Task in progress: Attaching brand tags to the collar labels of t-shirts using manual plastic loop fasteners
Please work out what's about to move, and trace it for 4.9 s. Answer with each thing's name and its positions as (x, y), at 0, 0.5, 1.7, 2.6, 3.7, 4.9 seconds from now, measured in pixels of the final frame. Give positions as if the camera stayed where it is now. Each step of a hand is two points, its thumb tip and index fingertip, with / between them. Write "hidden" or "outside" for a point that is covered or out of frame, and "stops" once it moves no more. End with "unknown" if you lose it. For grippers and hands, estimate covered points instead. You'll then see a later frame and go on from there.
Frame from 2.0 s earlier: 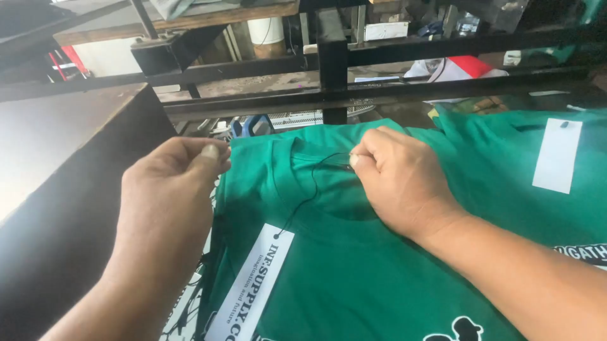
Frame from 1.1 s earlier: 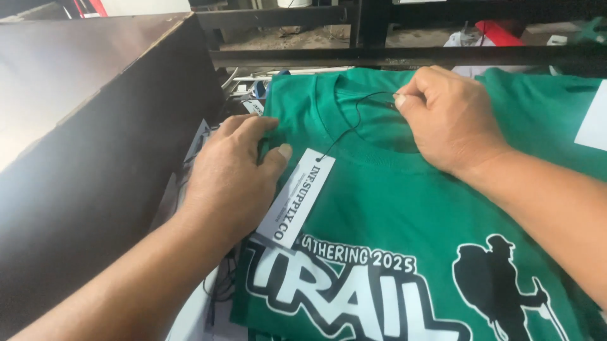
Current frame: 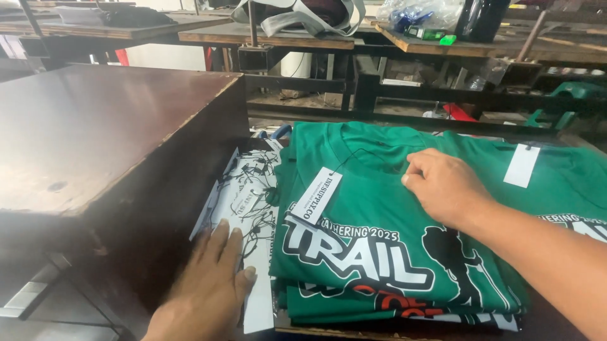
white brand tag with black loop string: (317, 195) (317, 196) (313, 194) (304, 207) hidden (291, 165)
pile of white tags with black strings: (247, 223) (253, 198) hidden (234, 186) stops
left hand: (248, 266)/(236, 233) (251, 221)/(244, 199) (294, 152)/(295, 151) (324, 174)/(300, 172) (382, 124)/(393, 112) (371, 148)/(370, 146)
right hand: (409, 175)/(415, 192) (408, 178)/(416, 193) (399, 164)/(406, 167) (403, 144)/(404, 152) (383, 123)/(384, 128) (377, 142)/(379, 145)

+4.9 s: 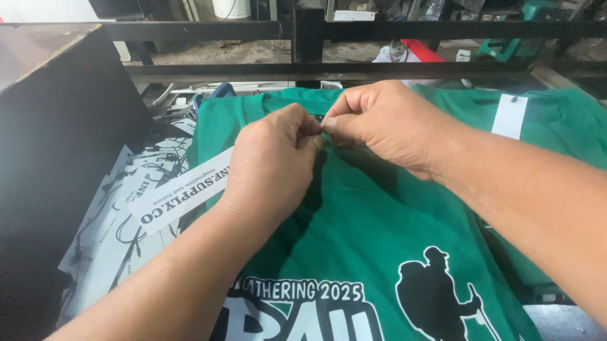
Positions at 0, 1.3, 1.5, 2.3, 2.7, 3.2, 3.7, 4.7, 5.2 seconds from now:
white brand tag with black loop string: (188, 189) (219, 138) (218, 137) (206, 137) (212, 143) stops
left hand: (315, 140)/(314, 136) (319, 131)/(328, 121) (321, 130)/(325, 127) (300, 108)/(293, 113) (310, 114)/(307, 124) (305, 105)/(300, 114) (303, 103)/(302, 114) (301, 108)/(303, 118) (306, 110)/(307, 120)
right hand: (323, 130)/(326, 136) (328, 128)/(337, 131) (328, 121)/(336, 129) (333, 108)/(339, 116) (337, 103)/(340, 97) (339, 113)/(340, 123) (340, 107)/(340, 117) (329, 115)/(334, 119) (332, 111)/(338, 121)

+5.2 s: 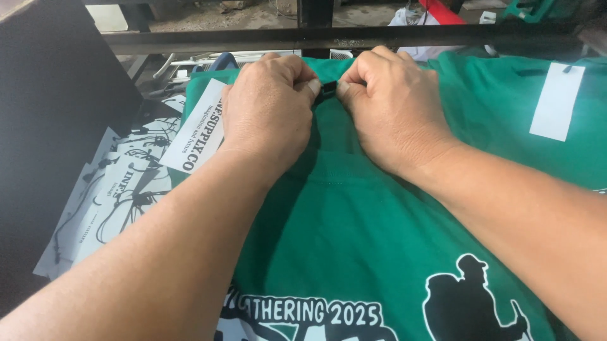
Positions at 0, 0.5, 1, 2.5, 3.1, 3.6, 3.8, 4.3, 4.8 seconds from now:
left hand: (313, 84)/(314, 96) (316, 85)/(313, 99) (315, 85)/(313, 101) (317, 89)/(315, 102) (303, 76)/(305, 86) (313, 82)/(305, 96) (315, 81)/(302, 95) (314, 85)/(306, 96) (312, 80)/(308, 92)

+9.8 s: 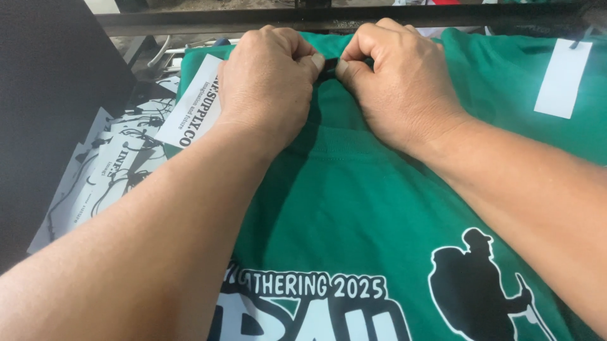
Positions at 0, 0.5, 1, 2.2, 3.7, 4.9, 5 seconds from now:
left hand: (318, 60)/(311, 74) (307, 44)/(304, 56) (316, 55)/(313, 68) (321, 57)/(314, 73) (314, 55)/(309, 64) stops

